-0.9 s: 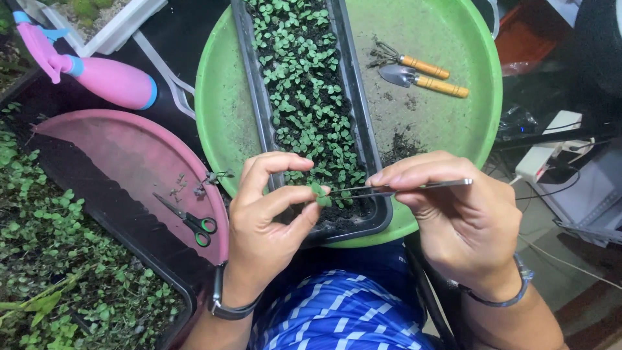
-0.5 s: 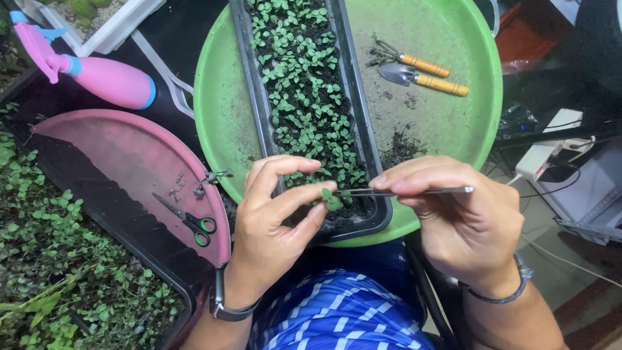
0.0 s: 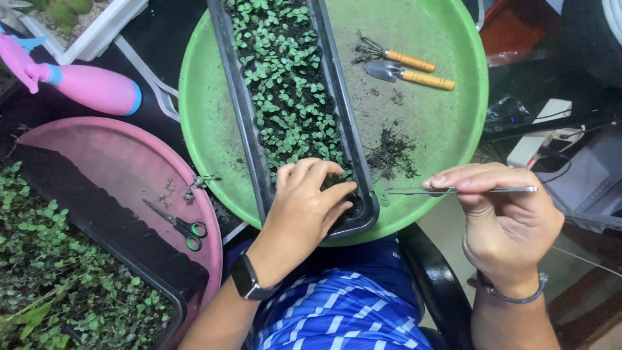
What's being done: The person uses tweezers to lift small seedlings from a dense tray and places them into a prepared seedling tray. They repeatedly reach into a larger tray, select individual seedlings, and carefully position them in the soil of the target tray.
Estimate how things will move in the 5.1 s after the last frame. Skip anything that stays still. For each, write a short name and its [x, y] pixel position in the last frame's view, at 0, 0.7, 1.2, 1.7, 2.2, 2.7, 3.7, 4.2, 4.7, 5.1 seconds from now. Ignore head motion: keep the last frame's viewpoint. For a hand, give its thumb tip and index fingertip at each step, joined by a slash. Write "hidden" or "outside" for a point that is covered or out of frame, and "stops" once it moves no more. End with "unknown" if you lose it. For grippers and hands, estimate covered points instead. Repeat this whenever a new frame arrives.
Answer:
metal tweezers: [461, 191] [411, 188] [377, 193] [367, 192] [393, 191] [381, 189] [385, 226] [371, 212] [370, 217] [404, 208]
small green seedling: [383, 197] [355, 196] [342, 195] [346, 193] [347, 188] [348, 187] stops
thin metal spatula tool: hidden [352, 243] [332, 239] [335, 235] [334, 226] [337, 224] [348, 211] [343, 206] [342, 206] [298, 227]
left hand: [349, 200]/[352, 185] [361, 250]/[356, 248] [337, 247]/[332, 242] [338, 245]/[335, 237] [337, 229]/[335, 226] [338, 229]/[337, 225] [347, 216]/[345, 212] [346, 204]/[347, 200] [347, 205]/[347, 200] [304, 231]/[302, 222]
right hand: [465, 187]/[466, 192] [415, 187]/[413, 188] [383, 189]/[372, 192] [371, 186]/[362, 192] [395, 191]/[390, 190] [387, 184]/[378, 186] [376, 227]/[377, 222] [369, 215]/[365, 213] [365, 223]/[366, 219] [404, 212]/[410, 205]

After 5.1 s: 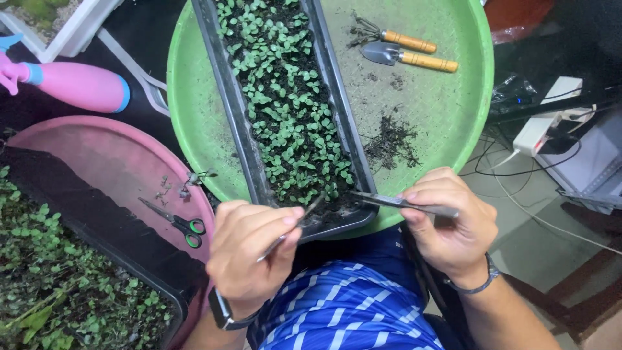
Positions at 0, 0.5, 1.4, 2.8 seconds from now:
metal tweezers: [403, 203] [398, 194] [387, 194] [396, 189]
thin metal spatula tool: [291, 228] [247, 238] hidden hidden
left hand: [297, 233]/[295, 223] [252, 240]/[250, 233] [271, 234]/[269, 227] [286, 217]/[285, 218]
right hand: [403, 208]/[409, 200] [406, 195]/[413, 190] [393, 192]/[400, 187] [406, 189]/[413, 184]

